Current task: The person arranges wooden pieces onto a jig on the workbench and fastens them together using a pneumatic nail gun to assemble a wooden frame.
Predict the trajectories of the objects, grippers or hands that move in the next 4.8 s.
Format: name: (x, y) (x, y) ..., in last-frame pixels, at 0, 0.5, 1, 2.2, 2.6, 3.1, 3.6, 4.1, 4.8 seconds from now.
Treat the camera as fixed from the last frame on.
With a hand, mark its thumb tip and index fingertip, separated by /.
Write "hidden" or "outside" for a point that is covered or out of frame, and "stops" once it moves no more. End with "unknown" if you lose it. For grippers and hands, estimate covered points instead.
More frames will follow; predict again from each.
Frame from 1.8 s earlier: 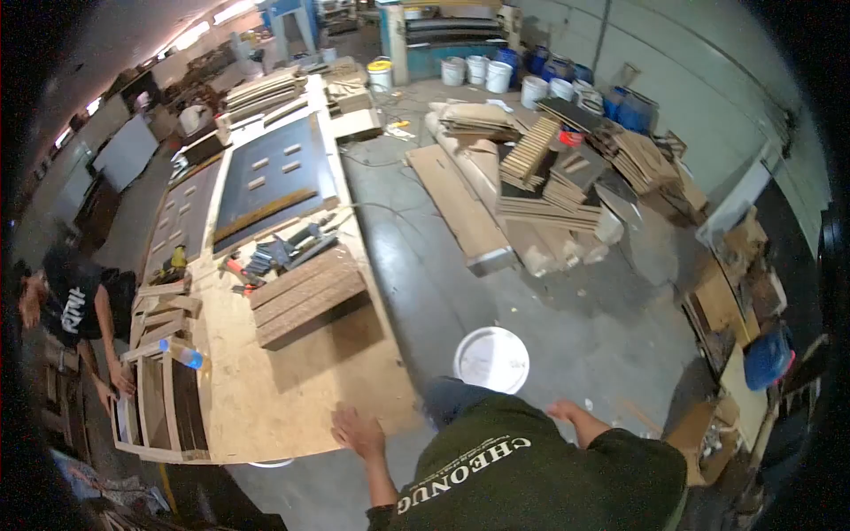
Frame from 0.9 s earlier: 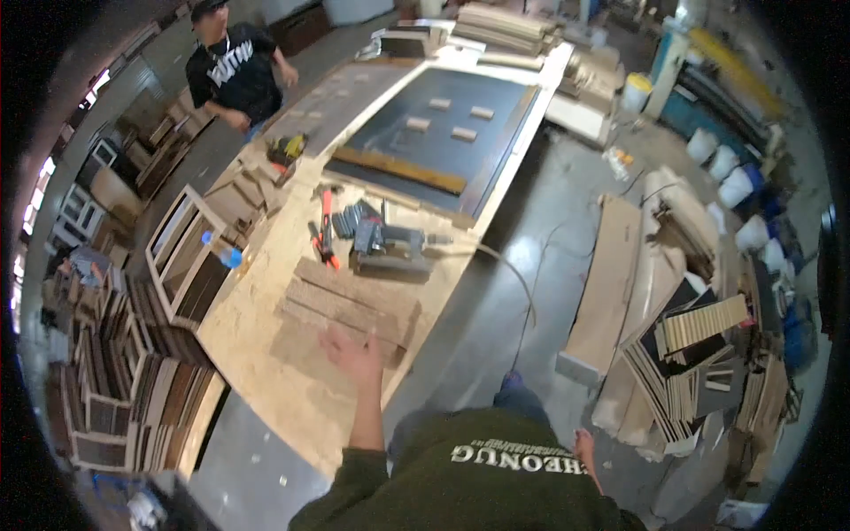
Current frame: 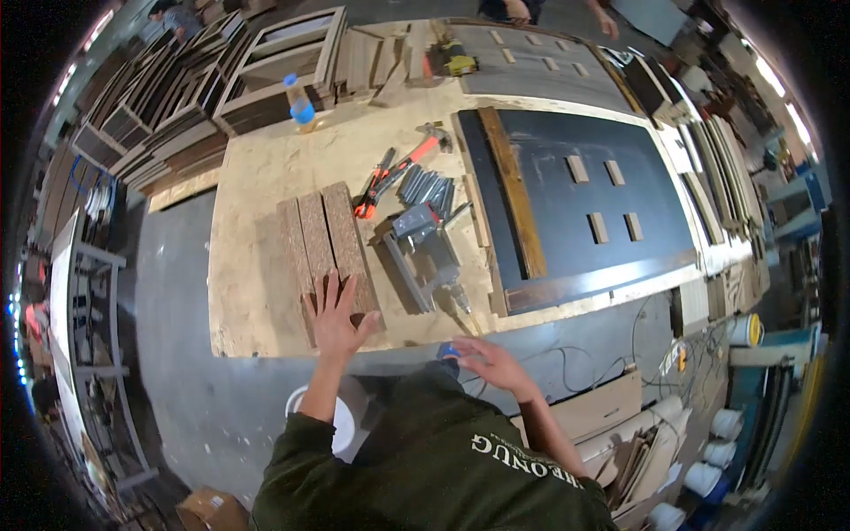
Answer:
short particleboard strip: hidden hidden (359, 237) (365, 243) (591, 199) (548, 193) (541, 192) stops
short particleboard strip: hidden hidden hidden hidden (606, 204) (655, 188) (651, 191) stops
left hand: (375, 313)/(349, 277) (380, 350)/(379, 349) (418, 313)/(406, 306) (389, 311)/(353, 296) (596, 265)/(570, 240) (555, 257)/(539, 233) (545, 248)/(522, 227) (563, 246)/(538, 235) (560, 244)/(543, 240)
right hand: (461, 362)/(458, 339) (401, 317)/(399, 291) (378, 288)/(390, 273) (532, 290)/(505, 285) (584, 228)/(570, 219) (642, 215)/(651, 197) (639, 220)/(647, 199) (698, 240)/(712, 232) (700, 239)/(709, 230)

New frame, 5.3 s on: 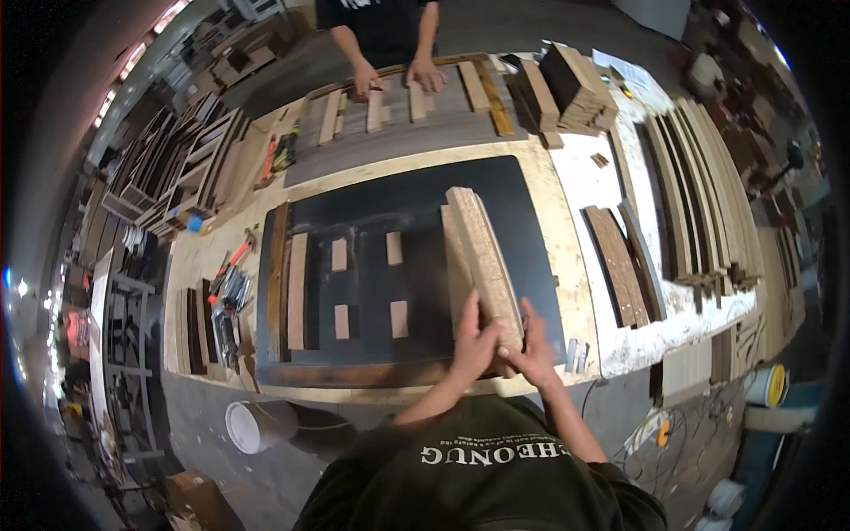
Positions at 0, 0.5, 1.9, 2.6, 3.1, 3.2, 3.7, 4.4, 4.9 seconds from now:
short particleboard strip: (478, 272) (364, 291) stops
short particleboard strip: (494, 268) (423, 269) (418, 280) stops
left hand: (497, 324)/(482, 290) (369, 308)/(350, 288) (500, 341)/(496, 315) (489, 339)/(487, 318) stops
right hand: (501, 348)/(527, 304) (434, 315)/(441, 283) (645, 297)/(654, 287) (655, 241)/(679, 236) (669, 272)/(677, 283) (664, 272)/(673, 281) (665, 284)/(676, 285) (679, 251)/(697, 250) (682, 233)/(685, 237)

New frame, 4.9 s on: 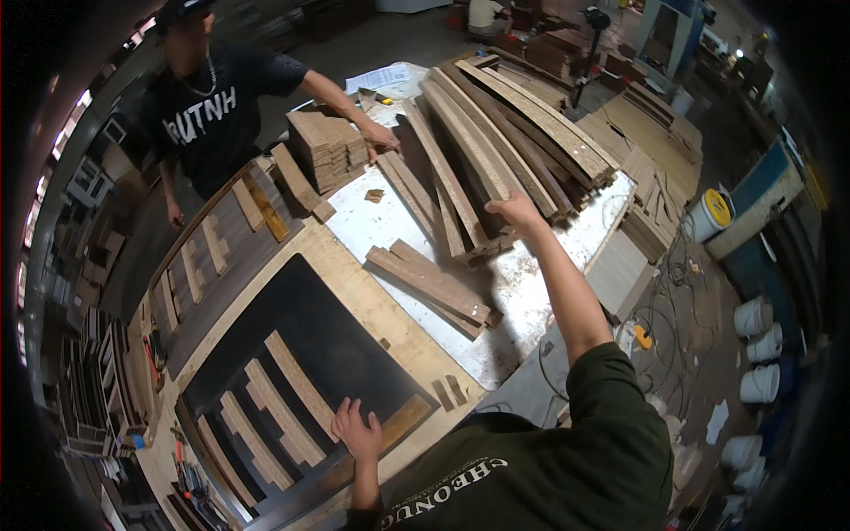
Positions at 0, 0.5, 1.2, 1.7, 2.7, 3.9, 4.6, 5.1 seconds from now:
long particleboard strip: (465, 149) (457, 172) (217, 474) (290, 503) (330, 477) (339, 452) (345, 449) (347, 453)
long particleboard strip: (474, 143) (465, 163) (245, 347) (227, 359) (236, 353) stops
left hand: (369, 419)/(355, 405) (382, 402)/(363, 392) (249, 488)/(252, 491) outside/(280, 528) (317, 503)/(305, 491) (313, 488)/(301, 479) (257, 469)/(237, 458) (259, 479)/(238, 467)
right hand: (479, 205)/(491, 202) (482, 330)/(474, 332) (321, 393)/(320, 380) (257, 397)/(235, 380) (348, 477)/(343, 470) (355, 453)/(341, 441) stops

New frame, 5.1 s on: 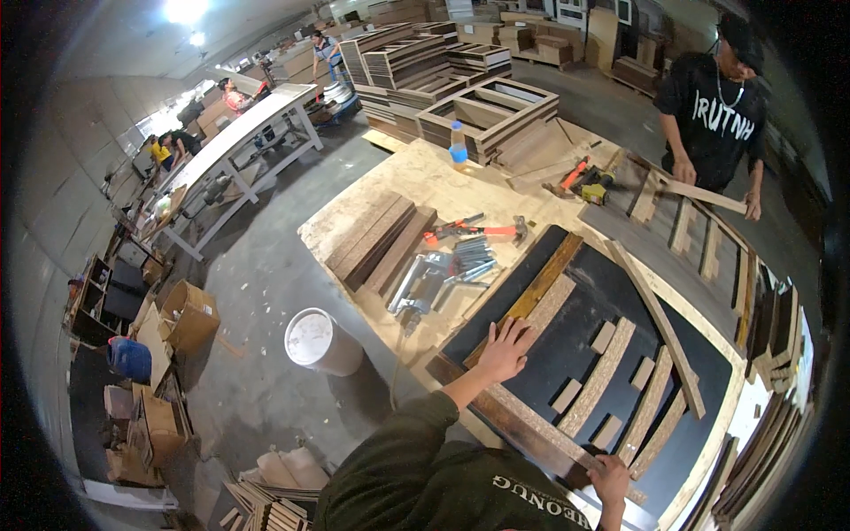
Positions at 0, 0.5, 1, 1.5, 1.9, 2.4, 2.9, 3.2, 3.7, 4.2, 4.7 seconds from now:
gray pneumatic nail gun: (421, 283) (421, 283) (421, 283) (421, 283) (421, 283) (426, 276) (534, 331) (540, 371) (561, 385) (547, 415) (534, 432)
left hand: (523, 358)/(533, 330) (519, 346)/(525, 324) (533, 341)/(546, 316) (528, 343)/(542, 318) (484, 309)/(484, 282) (435, 291)/(424, 265) (488, 358)/(494, 337) (503, 386)/(505, 360) (525, 409)/(513, 389) (494, 447)/(475, 443) (429, 502)/(424, 488)
right hand: (589, 475)/(600, 460) (535, 416)/(549, 392) (500, 404)/(510, 384) (498, 405)/(508, 376) (497, 401)/(507, 369) (492, 401)/(501, 373) (489, 381)/(498, 362) (505, 412)/(510, 386) (551, 404)/(544, 422) (545, 442)/(535, 450) (564, 415)/(526, 420)

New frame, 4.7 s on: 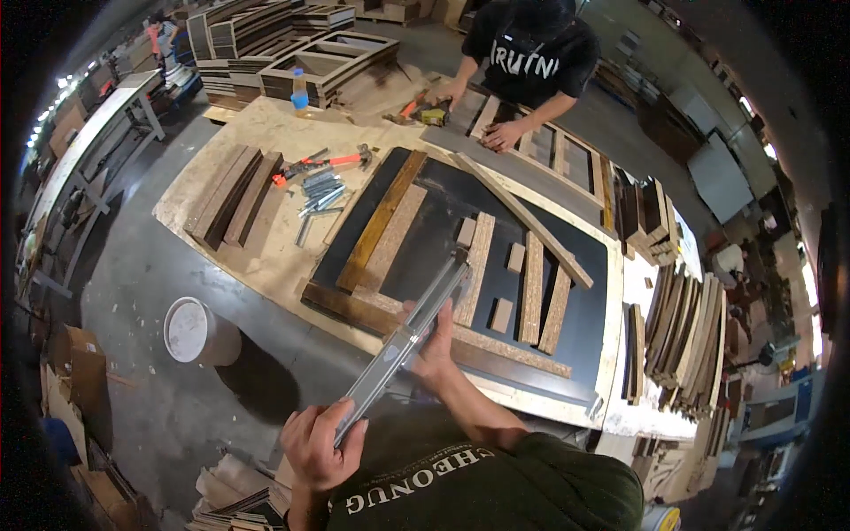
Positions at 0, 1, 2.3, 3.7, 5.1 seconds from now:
gray pneumatic nail gun: (428, 312) (348, 341) (280, 341) (320, 296) (295, 306)
left hand: (358, 424)/(345, 405) (235, 349)/(251, 316) (279, 365)/(271, 320) (315, 305)/(319, 280) (294, 315)/(296, 289)
right hand: (451, 297)/(416, 314) (355, 337)/(346, 361) (381, 317)/(386, 269) (376, 317)/(382, 273) (422, 325)/(447, 282)

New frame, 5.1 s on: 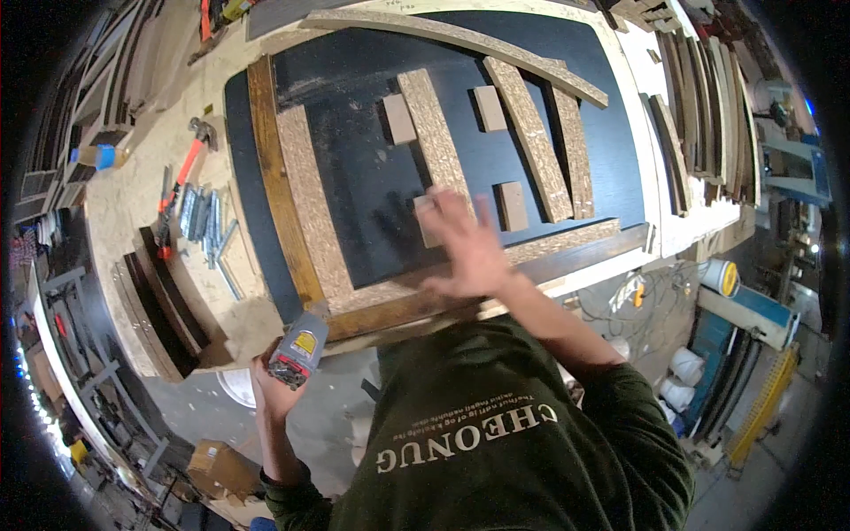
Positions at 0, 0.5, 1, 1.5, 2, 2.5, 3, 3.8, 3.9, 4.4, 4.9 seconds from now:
short particleboard strip: (437, 149) (433, 167) (434, 164) stops
short particleboard strip: (533, 138) (533, 138) (533, 138) (533, 138) (533, 138) (533, 138) (533, 138) (524, 156) stops
long particleboard strip: (462, 38) (462, 38) (462, 38) (462, 38) (462, 38) (462, 38) (462, 38) (462, 38) (462, 38) (506, 17) (520, 11)
gray pneumatic nail gun: (297, 352) (372, 347) (407, 308) (402, 300) (410, 295) (415, 295) (423, 291) (427, 306) (417, 308) (410, 315) (489, 286)
left hand: (305, 367)/(282, 338) (372, 375)/(352, 341) (408, 331)/(394, 292) (398, 321)/(382, 286) (411, 320)/(391, 284) (415, 315)/(396, 282) (423, 315)/(402, 279) (433, 328)/(417, 294) (421, 332)/(403, 294) (411, 342)/(389, 304) (488, 308)/(471, 269)
right hand: (430, 278)/(428, 210) (471, 275)/(458, 219) (472, 272)/(452, 218) unknown

